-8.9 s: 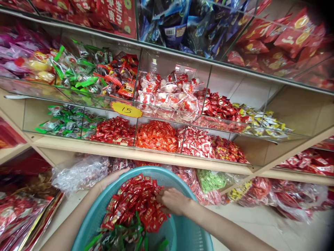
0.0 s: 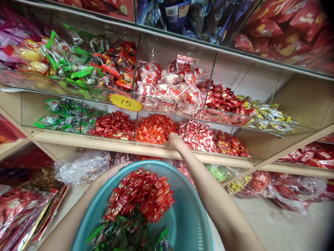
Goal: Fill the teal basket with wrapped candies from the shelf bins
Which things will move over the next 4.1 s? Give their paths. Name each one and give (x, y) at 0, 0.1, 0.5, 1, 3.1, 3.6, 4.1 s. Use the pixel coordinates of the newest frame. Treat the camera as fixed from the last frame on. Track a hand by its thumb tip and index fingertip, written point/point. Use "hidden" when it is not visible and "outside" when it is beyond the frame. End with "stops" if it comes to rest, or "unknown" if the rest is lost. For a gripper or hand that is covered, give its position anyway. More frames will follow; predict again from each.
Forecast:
teal plastic basket: hidden (143, 215) (144, 214) (144, 211) (144, 197) (143, 206) (143, 209)
small orange-red wrapped candy: hidden hidden (166, 145) (163, 181) hidden hidden hidden
small orange-red wrapped candy: hidden hidden hidden hidden (166, 135) (169, 172) (168, 180)
right hand: (166, 144)/(168, 139) (165, 144)/(168, 140) (166, 150)/(167, 148) (165, 186)/(167, 181) (164, 137)/(166, 136) (169, 176)/(169, 175) (173, 182)/(171, 180)

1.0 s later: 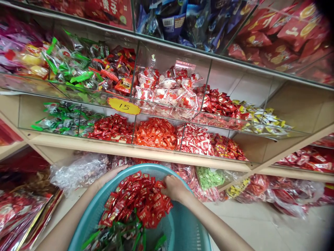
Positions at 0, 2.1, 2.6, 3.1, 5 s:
teal plastic basket: (141, 217) (141, 201) (141, 211) stops
small orange-red wrapped candy: hidden (164, 138) (167, 176) (167, 184) hidden
right hand: (163, 190)/(165, 185) (162, 140)/(164, 140) (167, 180)/(167, 179) (171, 186)/(169, 184) (172, 143)/(171, 145)

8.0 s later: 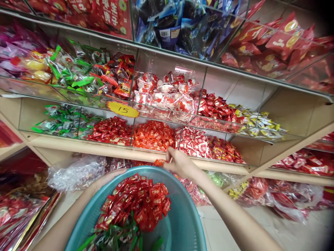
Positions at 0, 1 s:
small orange-red wrapped candy: (159, 163) (167, 200)
right hand: (165, 164)/(167, 161) (174, 195)/(170, 194)

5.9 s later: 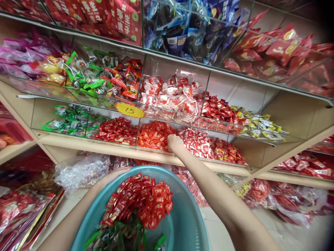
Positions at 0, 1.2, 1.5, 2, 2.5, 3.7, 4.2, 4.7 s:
teal plastic basket: (141, 218) (142, 213) (143, 203) (145, 197) (145, 198) hidden hidden (142, 203)
right hand: (168, 144)/(169, 140) (153, 170)/(155, 168) (151, 128)/(153, 123) (148, 128)/(151, 125) (151, 138)/(153, 135) (163, 134)/(163, 133) (162, 135)/(163, 138) (167, 132)/(164, 133)

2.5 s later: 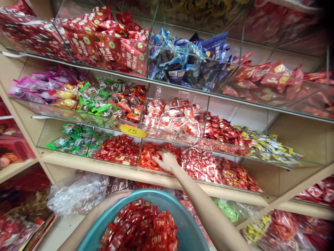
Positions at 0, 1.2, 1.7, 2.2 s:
teal plastic basket: (144, 232) hidden hidden (141, 239)
right hand: (153, 157)/(156, 154) (166, 153)/(166, 152) (165, 155)/(166, 157) (170, 152)/(167, 152)

